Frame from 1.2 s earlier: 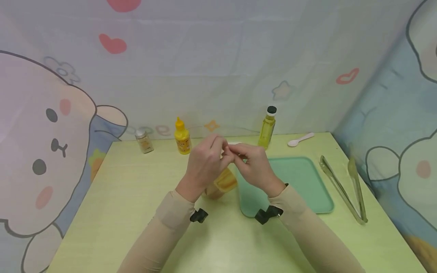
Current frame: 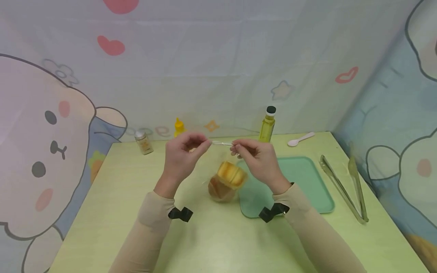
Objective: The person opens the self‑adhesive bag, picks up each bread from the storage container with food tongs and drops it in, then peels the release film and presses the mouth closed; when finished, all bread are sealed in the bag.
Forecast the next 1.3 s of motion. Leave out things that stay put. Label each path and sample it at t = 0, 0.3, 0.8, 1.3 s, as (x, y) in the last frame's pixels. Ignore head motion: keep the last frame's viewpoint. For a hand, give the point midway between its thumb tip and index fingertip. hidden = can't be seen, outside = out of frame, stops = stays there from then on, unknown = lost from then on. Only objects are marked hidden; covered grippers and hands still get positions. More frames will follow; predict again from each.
left hand: (208, 142) (197, 137) (183, 140) (172, 136)
right hand: (231, 145) (233, 144) (233, 141) (238, 139)

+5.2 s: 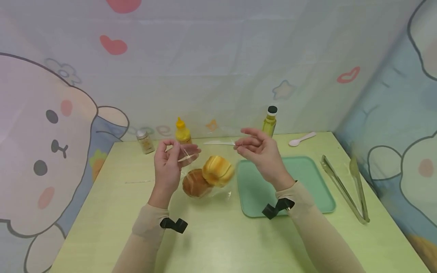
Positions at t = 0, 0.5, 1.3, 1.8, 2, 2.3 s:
clear plastic bag with two breads: (208, 171) (211, 168) (216, 167) (218, 167) (219, 169) (220, 172)
right hand: (237, 140) (236, 143) (240, 141) (242, 141) (244, 141) (248, 143)

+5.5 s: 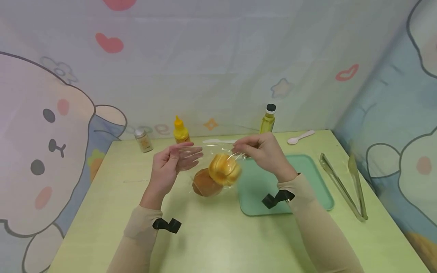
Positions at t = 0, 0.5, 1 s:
clear plastic bag with two breads: (213, 169) (214, 186) (211, 195)
left hand: (187, 145) (189, 147) (189, 158)
right hand: (232, 147) (231, 147) (227, 160)

